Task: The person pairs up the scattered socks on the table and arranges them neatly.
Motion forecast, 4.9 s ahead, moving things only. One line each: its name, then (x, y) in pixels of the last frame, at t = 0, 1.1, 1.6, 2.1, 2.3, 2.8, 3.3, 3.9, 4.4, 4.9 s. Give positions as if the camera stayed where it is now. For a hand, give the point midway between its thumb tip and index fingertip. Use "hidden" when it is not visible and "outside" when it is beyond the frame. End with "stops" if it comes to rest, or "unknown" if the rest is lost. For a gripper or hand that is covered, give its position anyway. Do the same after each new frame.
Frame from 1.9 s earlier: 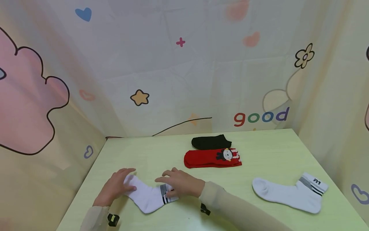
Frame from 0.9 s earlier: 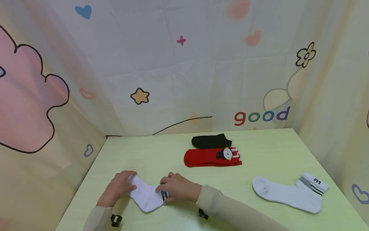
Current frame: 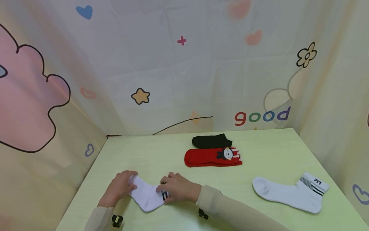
white sock with black stripes: (147, 196) (146, 196) (146, 196) (146, 196) (147, 195) (148, 194) (151, 191) (156, 188) (160, 185) (164, 185)
left hand: (142, 176) (137, 177) (135, 177) (134, 177) (134, 177) (134, 176) (135, 174) (138, 171) (142, 169) (146, 169)
right hand: (164, 192) (163, 191) (165, 189) (167, 186) (168, 186) (170, 184) (173, 181) (179, 178) (183, 176) (188, 175)

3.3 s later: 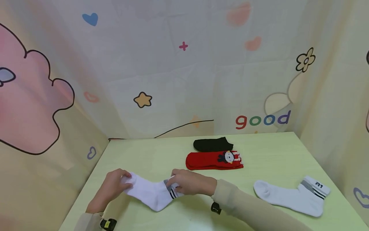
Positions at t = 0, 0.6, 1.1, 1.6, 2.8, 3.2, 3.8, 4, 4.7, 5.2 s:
white sock with black stripes: (152, 194) (158, 190) (162, 188) (166, 188) (181, 185) (185, 184) (193, 186) (196, 186) (204, 188) (208, 188)
left hand: (136, 177) (140, 174) (144, 172) (148, 171) (162, 170) (165, 169) (171, 171) (173, 171) (177, 171) (181, 173)
right hand: (175, 184) (180, 181) (184, 179) (189, 178) (202, 174) (207, 173) (215, 173) (217, 173) (226, 174) (229, 175)

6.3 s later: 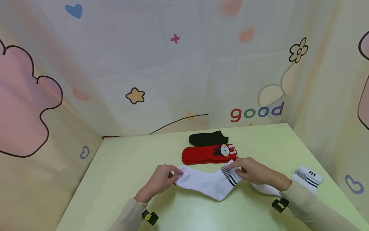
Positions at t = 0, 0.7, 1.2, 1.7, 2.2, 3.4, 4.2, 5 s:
left hand: (183, 172) (186, 174) (188, 174) (188, 174) (188, 175) (188, 175) (192, 170) (212, 165)
right hand: (229, 168) (230, 170) (230, 171) (230, 171) (230, 171) (231, 172) (237, 168) (247, 158)

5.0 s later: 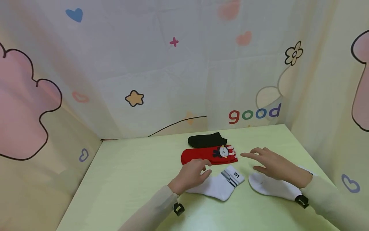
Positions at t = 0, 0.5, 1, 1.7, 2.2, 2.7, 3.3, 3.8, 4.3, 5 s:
left hand: (211, 166) (224, 165) (235, 165) (250, 170) (257, 174) (259, 175) (259, 180) stops
right hand: (246, 159) (258, 156) (268, 160) (279, 166) (286, 171) (289, 173) (291, 176) stops

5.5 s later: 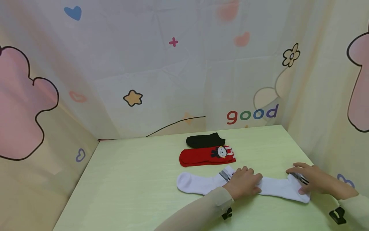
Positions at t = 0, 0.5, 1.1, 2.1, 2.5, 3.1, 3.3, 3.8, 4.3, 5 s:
white sock with black stripes: (283, 188) (283, 188) (283, 187) (284, 187) (284, 186) (284, 185) (283, 184) (283, 182) (282, 180) (278, 179)
left hand: (256, 181) (258, 180) (259, 179) (257, 176) (255, 176) (256, 175) (255, 174) (255, 173) (252, 171) (249, 170)
right hand: (289, 178) (289, 178) (290, 176) (296, 167) (297, 164) (298, 164) (298, 163) (298, 161) (296, 159) (290, 156)

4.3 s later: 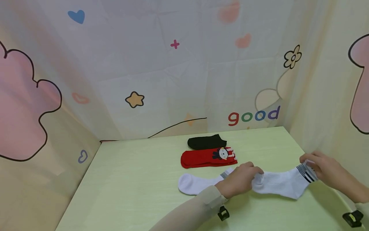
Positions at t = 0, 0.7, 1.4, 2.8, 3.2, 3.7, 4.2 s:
white sock with black stripes: (284, 183) (280, 181) (273, 180) (246, 178) (238, 178) (228, 180) (219, 182)
left hand: (254, 173) (251, 172) (241, 169) (218, 167) (212, 167) (202, 167) (193, 168)
right hand: (299, 161) (292, 158) (285, 156) (259, 155) (253, 156) (244, 158) (236, 162)

